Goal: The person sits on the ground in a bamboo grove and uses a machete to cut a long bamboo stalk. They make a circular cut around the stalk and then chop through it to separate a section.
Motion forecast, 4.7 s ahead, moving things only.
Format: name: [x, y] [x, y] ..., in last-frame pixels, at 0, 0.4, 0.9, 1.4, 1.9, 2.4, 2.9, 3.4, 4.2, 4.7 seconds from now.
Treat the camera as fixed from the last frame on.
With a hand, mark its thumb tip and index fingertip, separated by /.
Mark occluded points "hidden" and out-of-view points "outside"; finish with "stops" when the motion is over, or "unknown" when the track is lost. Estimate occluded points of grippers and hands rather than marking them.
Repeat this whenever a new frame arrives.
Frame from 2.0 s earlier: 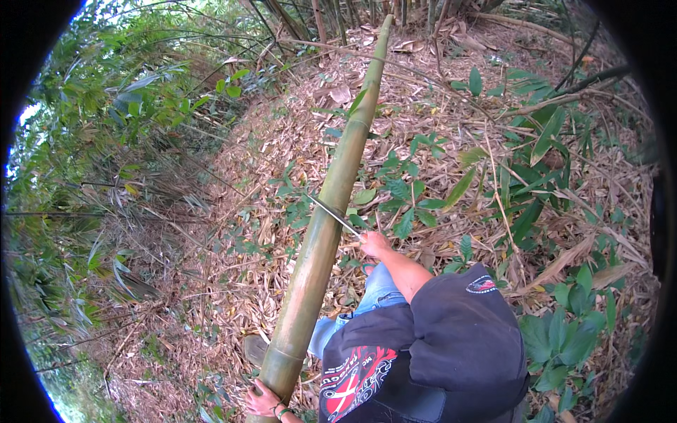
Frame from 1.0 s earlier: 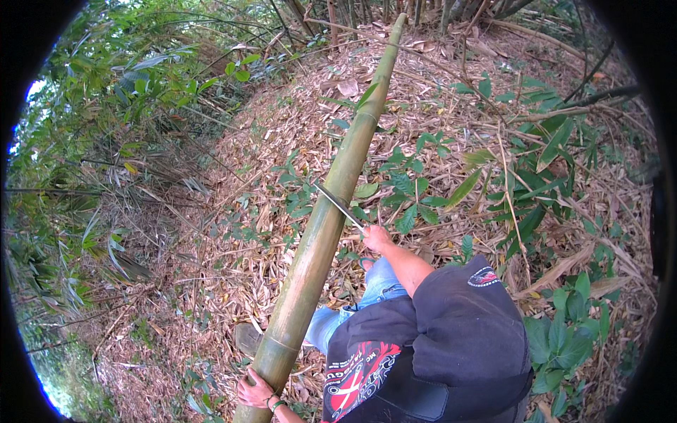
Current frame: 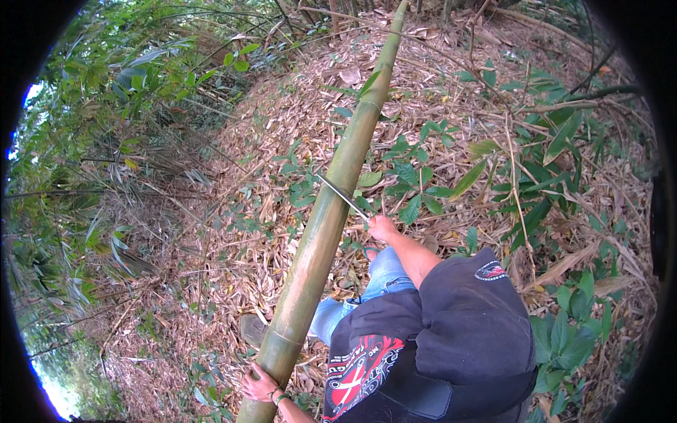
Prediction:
machete with orange handle: [350, 203] [352, 202] [433, 235] [399, 233] [414, 217] [332, 188] [310, 187] [353, 171] [363, 136] [367, 142]
left hand: [253, 363]/[250, 372] [252, 365]/[249, 373] [256, 364]/[251, 371] [257, 364]/[250, 371] [303, 296]/[278, 280] [364, 267]/[359, 233] [362, 263]/[360, 230] [332, 245]/[301, 225] [344, 221]/[312, 206] [345, 221]/[310, 205]
right hand: [368, 230]/[374, 222] [370, 229]/[375, 223] [438, 250]/[445, 249] [404, 256]/[413, 258] [419, 245]/[429, 246] [353, 195]/[355, 189] [329, 188]/[331, 184] [374, 192]/[382, 189] [377, 151]/[385, 150] [377, 157]/[382, 155]

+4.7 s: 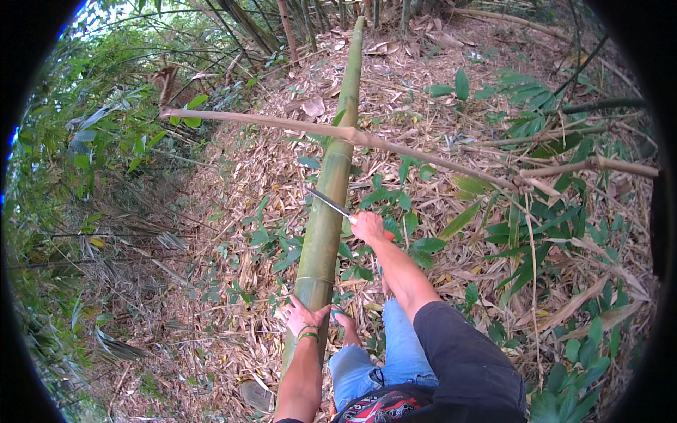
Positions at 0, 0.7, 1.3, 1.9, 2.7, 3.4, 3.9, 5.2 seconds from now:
machete with orange handle: [341, 209] [368, 250] [383, 288] [386, 283] [383, 276] [392, 299] [394, 297] [396, 292]
left hand: [330, 309]/[288, 296] [326, 311]/[285, 298] [319, 311]/[277, 296] [324, 307]/[282, 293] [325, 312]/[283, 292] [327, 323]/[287, 303] stops
right hand: [354, 227]/[360, 222] [363, 277]/[367, 279] [376, 309]/[379, 317] [383, 307]/[388, 309] [385, 299]/[393, 295] [399, 311]/[405, 307] [396, 313]/[405, 308] [400, 306]/[408, 304]

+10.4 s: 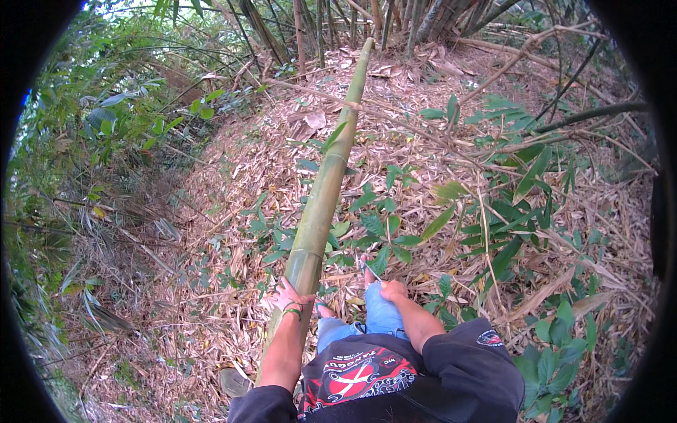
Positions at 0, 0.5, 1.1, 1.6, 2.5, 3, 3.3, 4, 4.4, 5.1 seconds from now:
machete with orange handle: [376, 275] [374, 277] [375, 275] [376, 274] [377, 274] [363, 231] [336, 210] [312, 252] [323, 237] [324, 240]
left hand: [315, 299]/[280, 277] [316, 299]/[281, 277] [315, 299]/[281, 277] [314, 299]/[281, 277] [314, 300]/[280, 277] [314, 296]/[280, 277] [316, 293]/[281, 276] [307, 306]/[278, 301] [260, 420]/outside [248, 422]/outside
right hand: [382, 290]/[389, 289] [382, 292]/[388, 291] [384, 291]/[390, 289] [382, 290]/[390, 288] [382, 289]/[390, 288] [371, 255]/[379, 252] [354, 234]/[364, 230] [337, 270]/[342, 268] [342, 254]/[351, 251] [245, 281]/[253, 277]

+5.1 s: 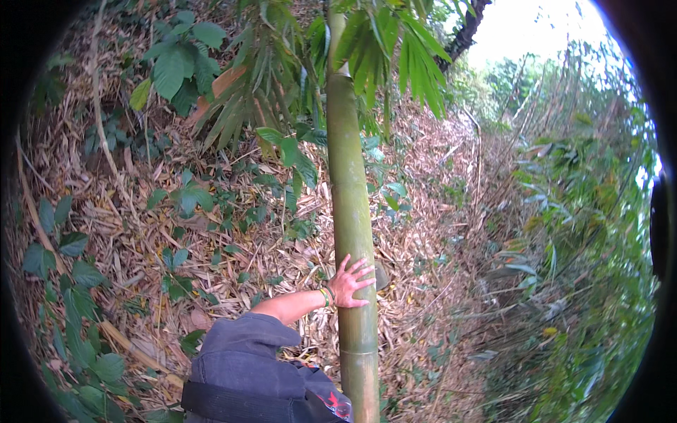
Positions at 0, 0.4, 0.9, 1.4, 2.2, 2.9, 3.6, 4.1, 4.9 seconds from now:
left hand: [367, 303]/[375, 280] [368, 305]/[375, 281] [376, 318]/[385, 291] outside outside/[378, 421] [349, 388]/[375, 372] [357, 373]/[374, 359] stops
right hand: [409, 409]/[403, 414] [414, 408]/[408, 412] outside outside outside outside outside outside outside

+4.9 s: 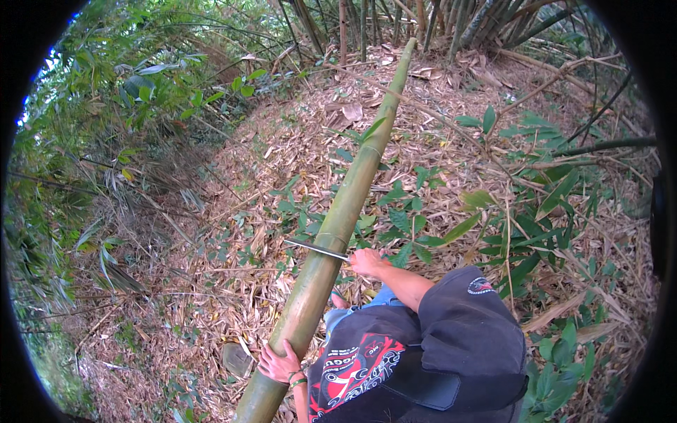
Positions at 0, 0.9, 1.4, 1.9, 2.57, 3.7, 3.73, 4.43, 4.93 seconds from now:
machete with orange handle: [328, 253] [329, 252] [327, 252] [327, 253] [327, 252] [410, 222] [409, 222] [406, 214] [394, 205]
left hand: [284, 341]/[265, 345] [284, 340]/[265, 344] [283, 341]/[265, 345] [283, 341]/[265, 346] [286, 341]/[261, 343] [327, 293]/[295, 282] stops
right hand: [356, 266]/[358, 262] [356, 266]/[357, 262] [354, 266]/[357, 261] [354, 266]/[357, 261] [353, 267]/[356, 263] [418, 247]/[423, 246] [416, 246]/[422, 247] [414, 241]/[421, 240] [400, 229]/[405, 231]

